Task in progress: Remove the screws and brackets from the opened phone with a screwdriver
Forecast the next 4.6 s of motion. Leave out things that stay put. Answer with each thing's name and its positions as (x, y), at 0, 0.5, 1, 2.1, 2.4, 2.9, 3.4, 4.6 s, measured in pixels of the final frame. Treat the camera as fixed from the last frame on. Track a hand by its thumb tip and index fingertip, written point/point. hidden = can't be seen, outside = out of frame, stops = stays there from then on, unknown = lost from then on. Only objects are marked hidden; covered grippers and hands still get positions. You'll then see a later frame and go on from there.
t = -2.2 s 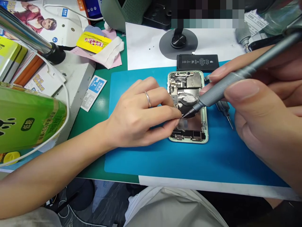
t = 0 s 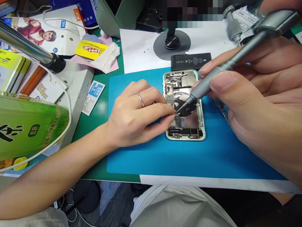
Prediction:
right hand: (215, 73)/(261, 5) (212, 74)/(222, 34) (207, 75)/(195, 70) (214, 67)/(201, 64) (214, 68)/(201, 60) (212, 71)/(198, 63) (206, 71)/(195, 62) (207, 70)/(197, 63)

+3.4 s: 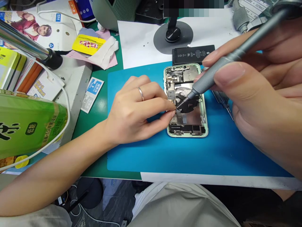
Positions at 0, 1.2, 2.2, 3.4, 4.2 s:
right hand: (211, 61)/(199, 53) (213, 60)/(201, 53) (221, 61)/(209, 56) (218, 59)/(204, 59) (220, 57)/(207, 50)

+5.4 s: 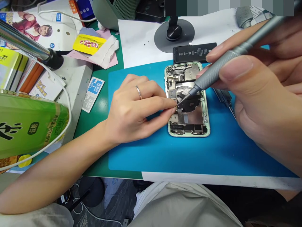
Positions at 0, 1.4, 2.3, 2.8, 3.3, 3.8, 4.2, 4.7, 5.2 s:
gray precision screwdriver: (242, 50) (240, 51) hidden hidden (228, 67) (210, 76) (206, 79) stops
left hand: (174, 104)/(175, 109) (174, 103)/(174, 108) (175, 117)/(188, 78) (176, 126)/(187, 77) (172, 120)/(187, 77) (169, 117)/(187, 79) stops
right hand: (222, 60)/(211, 49) (225, 63)/(250, 53) unknown

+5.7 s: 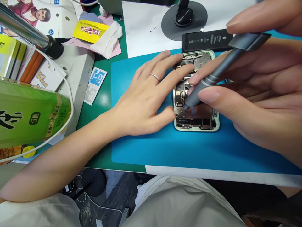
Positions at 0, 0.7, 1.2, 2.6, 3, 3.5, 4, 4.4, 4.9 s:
gray precision screwdriver: (221, 69) (215, 89) (215, 95) hidden (243, 52) (248, 47) (277, 28) hidden hidden
left hand: (176, 108)/(198, 70) (172, 104)/(194, 74) (190, 113)/(194, 98) (189, 102)/(199, 101) (168, 90)/(184, 94) (194, 115)/(194, 107) (195, 109)/(191, 102) (194, 109)/(193, 102) (192, 108)/(192, 100)

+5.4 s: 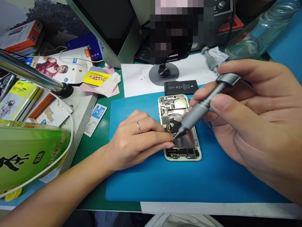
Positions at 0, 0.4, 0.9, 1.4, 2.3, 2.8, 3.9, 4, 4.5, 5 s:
left hand: (171, 143)/(172, 137) (171, 142)/(171, 137) (171, 142)/(171, 137) (171, 145)/(171, 135) (170, 141)/(171, 139) (169, 141)/(170, 138) (168, 140)/(171, 139) (168, 140)/(170, 139) (168, 140)/(168, 141) (169, 138)/(169, 143)

